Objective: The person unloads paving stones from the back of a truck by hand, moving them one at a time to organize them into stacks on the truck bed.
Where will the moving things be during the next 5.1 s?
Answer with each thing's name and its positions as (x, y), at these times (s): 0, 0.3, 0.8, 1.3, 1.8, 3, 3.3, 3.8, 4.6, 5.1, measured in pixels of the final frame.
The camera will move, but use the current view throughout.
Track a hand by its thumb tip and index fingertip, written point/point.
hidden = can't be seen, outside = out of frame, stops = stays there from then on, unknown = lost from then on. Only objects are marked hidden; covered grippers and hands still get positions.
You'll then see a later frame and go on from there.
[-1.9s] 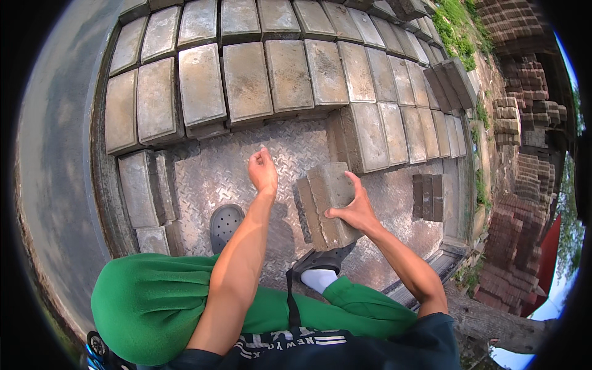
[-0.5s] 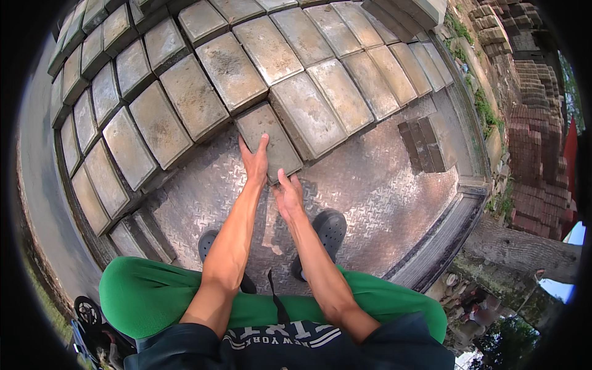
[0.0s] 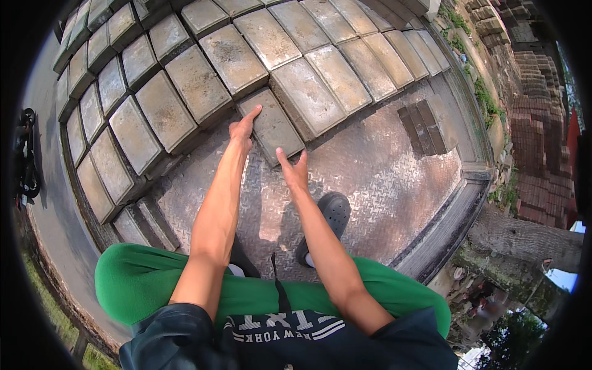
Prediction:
grey concrete paving stone: (272, 127) (265, 136) (248, 201) (283, 199) (296, 194) (272, 122) stops
left hand: (261, 106)/(252, 119) (256, 122)/(236, 132) (232, 180)/(225, 187) (277, 182)/(271, 188) (287, 176)/(283, 185) (265, 114)/(251, 110) (261, 113)/(250, 109) (251, 113)/(231, 110) (223, 130)/(208, 135) (240, 114)/(224, 111)
right hand: (277, 150)/(302, 150) (305, 147)/(304, 155) (260, 218)/(265, 216) (297, 220)/(302, 216) (312, 212)/(319, 208) (281, 145)/(288, 141) (285, 156)/(299, 153) (433, 135)/(452, 116) (426, 137)/(443, 114) (431, 128)/(443, 103)

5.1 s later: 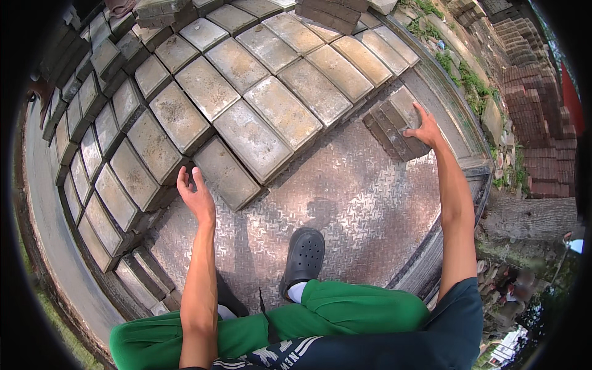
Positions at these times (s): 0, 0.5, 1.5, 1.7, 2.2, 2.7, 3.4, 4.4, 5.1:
left hand: (195, 170)/(184, 168) (241, 158)/(229, 149) (265, 140)/(254, 154) (265, 157)/(246, 160) (197, 170)/(194, 163) (187, 222)/(197, 230) (151, 209)/(139, 202) (114, 236)/(102, 237) (396, 131)/(415, 103)
right hand: (405, 134)/(414, 103) (394, 136)/(409, 101) (399, 126)/(420, 102) (412, 132)/(422, 100) (418, 138)/(425, 105) (435, 178)/(444, 159) (415, 136)/(426, 108) (405, 149)/(418, 115) (406, 152)/(420, 113)

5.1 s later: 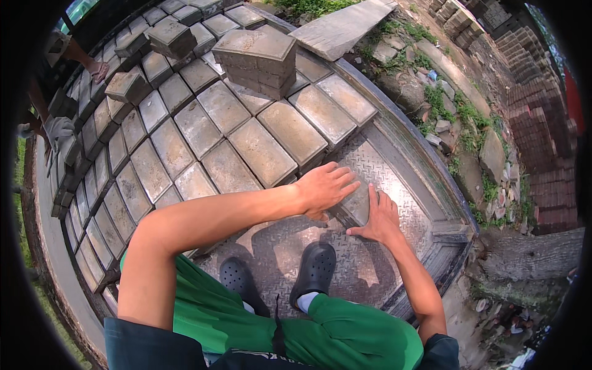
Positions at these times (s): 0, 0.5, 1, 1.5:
stack of three grey paving stones: (352, 202) (352, 209) (368, 198) (384, 149)
left hand: (325, 217)/(355, 182) (332, 210)/(374, 182) (345, 191)/(389, 183) (366, 137)/(377, 117)
right hand: (350, 233)/(375, 184) (354, 227)/(373, 189) (365, 217)/(387, 186) (391, 172)/(402, 154)

